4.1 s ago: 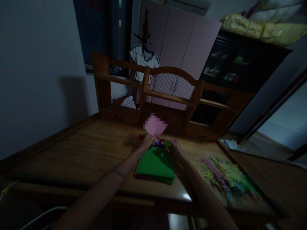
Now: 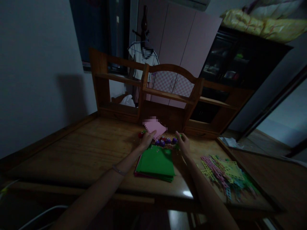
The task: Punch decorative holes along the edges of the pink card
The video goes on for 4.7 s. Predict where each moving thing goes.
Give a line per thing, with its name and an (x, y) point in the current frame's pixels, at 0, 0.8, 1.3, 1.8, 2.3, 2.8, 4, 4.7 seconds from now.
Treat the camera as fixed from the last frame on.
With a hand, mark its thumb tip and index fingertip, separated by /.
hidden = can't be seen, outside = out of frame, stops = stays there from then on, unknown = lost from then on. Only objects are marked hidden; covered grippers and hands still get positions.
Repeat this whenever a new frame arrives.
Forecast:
purple craft punch: (175, 141) (175, 141) (175, 141) (175, 141) (175, 141) (175, 141) (179, 135) (173, 134)
right hand: (178, 134)/(176, 137) (181, 139)/(180, 134) (181, 141)/(180, 137) (181, 140)/(180, 139) (177, 139)/(177, 139) (171, 142)/(173, 140) (177, 135)/(178, 132) (172, 139)/(174, 131)

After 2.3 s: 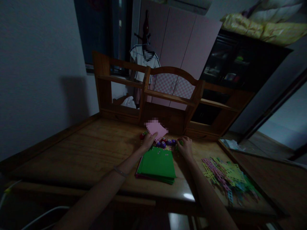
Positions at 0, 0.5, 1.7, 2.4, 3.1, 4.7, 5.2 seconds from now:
purple craft punch: (174, 142) (176, 143) (180, 136) (174, 135) (175, 137) stops
right hand: (178, 140)/(178, 141) (172, 143)/(174, 142) (178, 137)/(179, 134) (173, 140)/(175, 133) (177, 136)/(175, 135) (174, 137)/(174, 136) (173, 138)/(173, 136)

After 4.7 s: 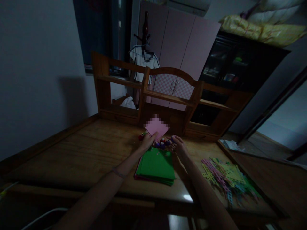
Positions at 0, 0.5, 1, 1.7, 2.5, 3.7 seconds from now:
pink square card: (157, 128) (157, 128) (158, 128) (160, 133) stops
purple craft punch: (173, 139) (172, 139) (171, 139) (169, 143) (168, 143) (167, 144)
right hand: (173, 138)/(173, 136) (173, 139)/(172, 137) (172, 137)/(171, 139) (170, 139)/(168, 145) (169, 139)/(167, 144) (167, 140)/(166, 147)

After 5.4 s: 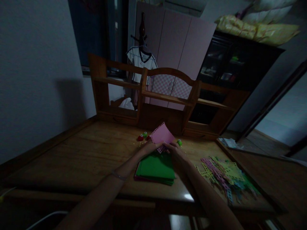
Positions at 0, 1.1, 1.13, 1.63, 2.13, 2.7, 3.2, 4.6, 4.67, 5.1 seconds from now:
pink square card: (162, 136) (162, 134) (162, 134) (162, 135) (162, 135) (163, 135) hidden (155, 126) (155, 126) (162, 130)
purple craft punch: hidden (169, 143) (169, 143) (168, 144) (167, 145) (168, 143) (171, 141) (173, 139) stops

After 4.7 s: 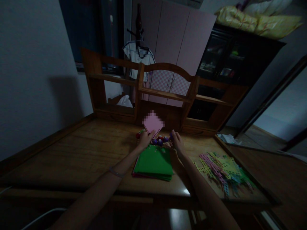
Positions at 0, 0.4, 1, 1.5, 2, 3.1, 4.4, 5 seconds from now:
pink square card: (153, 123) (159, 127) (157, 126) (158, 126) (159, 125) (159, 122) stops
left hand: (155, 131)/(155, 137) (159, 133)/(159, 135) (157, 133)/(156, 138) (158, 134)/(156, 140) (158, 134)/(156, 140) (155, 132)/(155, 130) stops

